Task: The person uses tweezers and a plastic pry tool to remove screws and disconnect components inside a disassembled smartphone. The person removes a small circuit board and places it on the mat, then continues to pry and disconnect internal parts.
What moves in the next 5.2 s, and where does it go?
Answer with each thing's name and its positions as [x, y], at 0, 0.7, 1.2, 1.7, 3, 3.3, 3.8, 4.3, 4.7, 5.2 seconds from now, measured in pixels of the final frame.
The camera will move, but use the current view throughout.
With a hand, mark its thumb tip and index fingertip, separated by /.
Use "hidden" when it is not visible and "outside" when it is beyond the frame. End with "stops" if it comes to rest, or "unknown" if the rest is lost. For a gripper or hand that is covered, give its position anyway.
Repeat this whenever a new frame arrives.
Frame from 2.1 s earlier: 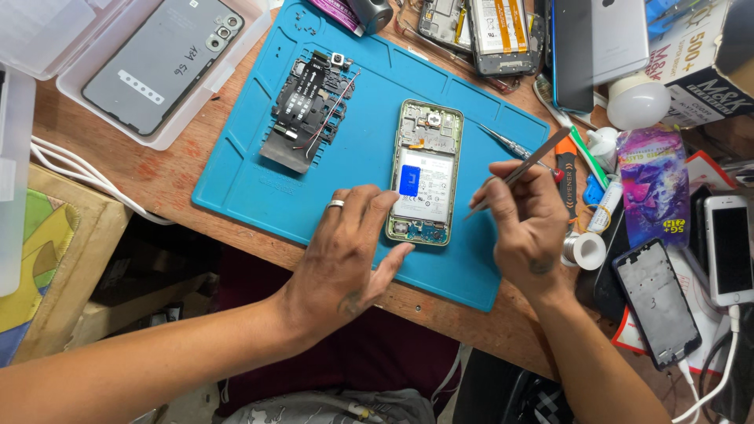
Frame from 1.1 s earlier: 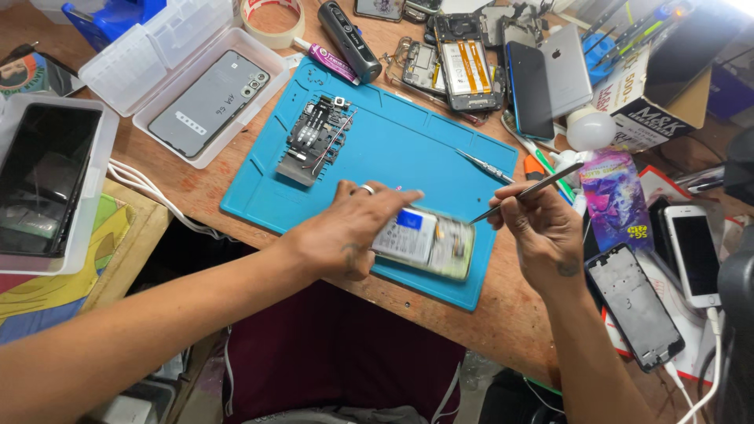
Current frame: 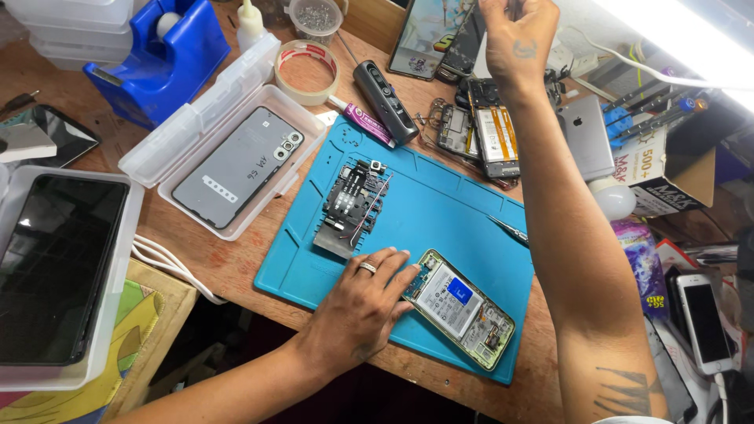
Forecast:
opened smartphone with exposed battery: [457, 309] [457, 309] [455, 313] [433, 310] stops
metal tweezers: [514, 7] [526, 17] [511, 274] [494, 345] [484, 251] [483, 252] [484, 253] [484, 259] [490, 258] [520, 274]
left hand: [407, 307]/[413, 267] [408, 309]/[410, 264] [408, 304]/[388, 296] [406, 311]/[393, 277] [421, 260]/[425, 247] [425, 261]/[424, 251] [427, 254]/[419, 252] stops
right hand: outside/[491, 13] [498, 4]/[499, 23] [503, 282]/[509, 287] [476, 347]/[466, 336] [460, 262]/[467, 250] [457, 263]/[462, 251] [459, 262]/[470, 254] [461, 268]/[467, 258] [467, 262]/[462, 260] [520, 285]/[519, 275]

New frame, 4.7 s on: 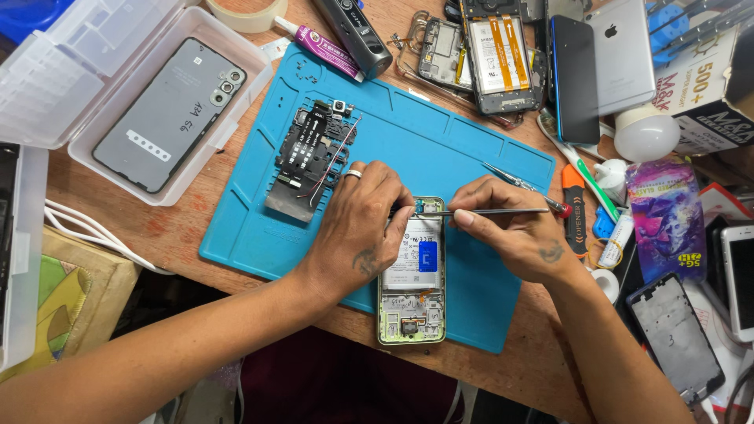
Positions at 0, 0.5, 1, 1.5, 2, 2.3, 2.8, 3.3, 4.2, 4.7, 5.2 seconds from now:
metal tweezers: [487, 212] [518, 233] [484, 221] [451, 216] [451, 213] [455, 210] [462, 207] [473, 201] [475, 205] [484, 201] [478, 212]
left hand: [406, 211]/[402, 208] [404, 211]/[398, 211] [404, 211]/[398, 212] [404, 210]/[399, 211] [403, 210]/[398, 211] [402, 209]/[397, 212] [405, 210]/[399, 211] [407, 211]/[403, 208] [408, 205]/[402, 207] [413, 195]/[405, 194] [441, 257]/[435, 249]
right hand: [459, 217]/[454, 214] [521, 244]/[520, 232] [504, 231]/[501, 217] [471, 222]/[459, 211] [465, 215]/[460, 210] [468, 211]/[461, 208] [466, 215]/[461, 204] [482, 207]/[479, 196] [475, 211]/[473, 202] [484, 204]/[491, 196] [464, 253]/[453, 227]

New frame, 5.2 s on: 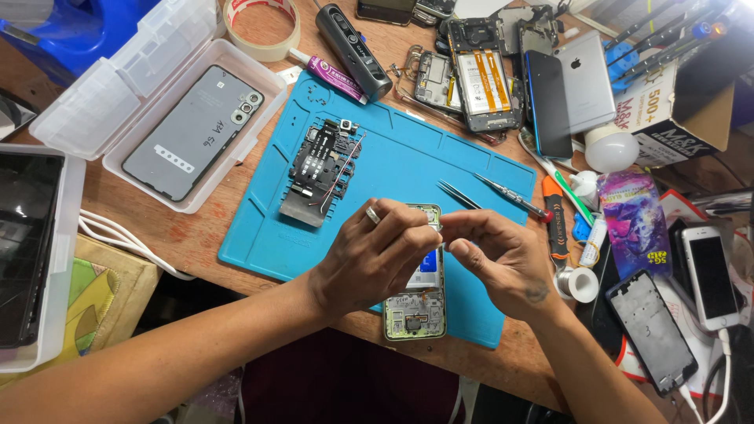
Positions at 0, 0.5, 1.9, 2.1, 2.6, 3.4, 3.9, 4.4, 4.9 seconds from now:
opened smartphone with exposed battery: [415, 276] [415, 276] [415, 276] [415, 276] [415, 276] [415, 276] [415, 276] [417, 278] [447, 282]
tiny dark phone component: hidden [443, 275] [445, 234] [446, 232] [397, 146] [380, 132] [387, 135] stops
left hand: [438, 247]/[432, 237] [438, 266]/[435, 267] [394, 211]/[398, 205] [390, 210]/[396, 200] [386, 228]/[394, 214] [385, 229]/[397, 214] [384, 227]/[396, 194] [384, 235]/[400, 197] [384, 271]/[388, 250]
right hand: [457, 247]/[447, 226] [458, 264]/[444, 251] [459, 239]/[457, 229] [457, 234]/[456, 225] [408, 151]/[407, 141] [393, 137]/[391, 122] [475, 214]/[481, 194] [382, 340]/[449, 253] [463, 348]/[476, 250]

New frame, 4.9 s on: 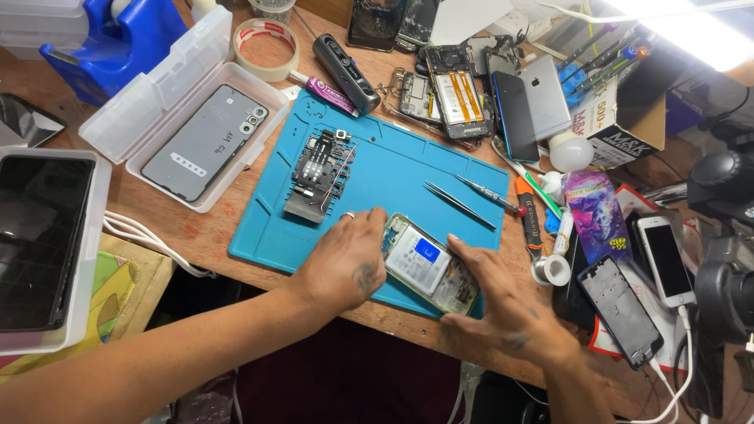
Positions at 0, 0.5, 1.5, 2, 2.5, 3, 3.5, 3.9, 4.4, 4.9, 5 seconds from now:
opened smartphone with exposed battery: [429, 266] [426, 254] [408, 218] stops
metal tweezers: [461, 205] [461, 205] [458, 193] [490, 198] [500, 236] [488, 250] [484, 251] stops
left hand: [372, 257]/[374, 239] [396, 258]/[395, 239] [396, 278]/[393, 220] [401, 281]/[380, 244] [400, 279]/[382, 237] [409, 279]/[386, 198] [408, 278]/[381, 202] stops
right hand: [447, 323]/[453, 234] [468, 265]/[438, 217] [456, 204]/[464, 189] [496, 207]/[500, 198] [479, 245]/[484, 236] [472, 260]/[478, 252] [467, 259]/[472, 251] [465, 258]/[466, 249] [474, 257]/[468, 249] [482, 262]/[476, 253] [483, 263]/[478, 253]

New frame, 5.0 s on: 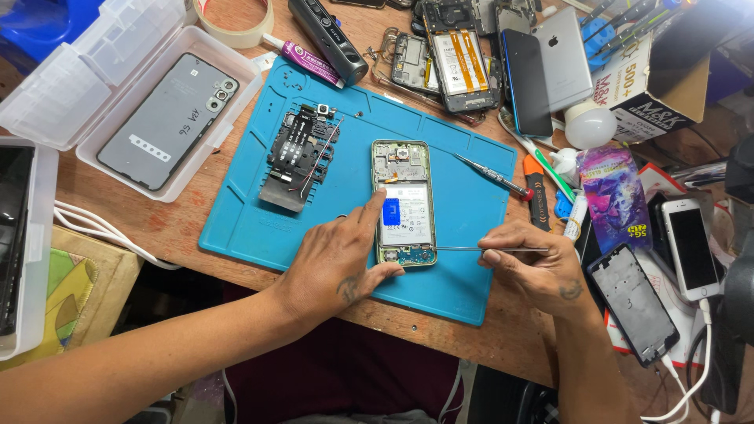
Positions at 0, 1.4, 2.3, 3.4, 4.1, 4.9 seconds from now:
metal tweezers: [491, 249] [479, 249] [479, 251] [478, 257] [480, 256] [476, 251]
left hand: [404, 276]/[378, 193] [406, 277]/[380, 194] [405, 277]/[378, 191] [403, 278]/[377, 195] [404, 275]/[416, 244] [388, 274]/[415, 254]

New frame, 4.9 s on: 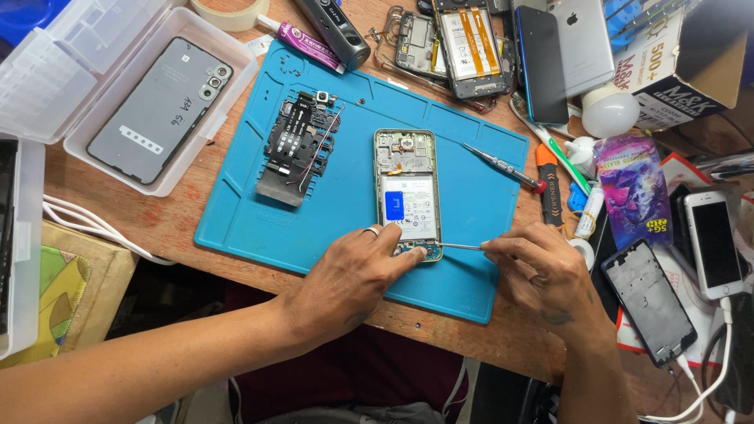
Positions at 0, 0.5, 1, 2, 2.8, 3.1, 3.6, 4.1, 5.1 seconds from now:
metal tweezers: [481, 249] [481, 248] [481, 251] [496, 232] [482, 229] stops
orange and black pry tool: [549, 188] [549, 188] [549, 188] [549, 188] [562, 188] [606, 186] [533, 237] [519, 258] [496, 288]
left hand: [389, 268]/[417, 248] [390, 267]/[418, 248] [387, 271]/[417, 249] [389, 275]/[419, 247] [393, 266]/[407, 248] [399, 270]/[395, 261] [398, 270]/[390, 270] [394, 271]/[396, 261] [397, 270]/[416, 245]
right hand: [489, 260]/[487, 246] [493, 258]/[487, 245] [491, 260]/[486, 247] [496, 240]/[505, 234] [554, 206]/[577, 181] [590, 212]/[593, 188] [517, 251]/[516, 229] [481, 269]/[473, 239] [457, 283]/[449, 254]

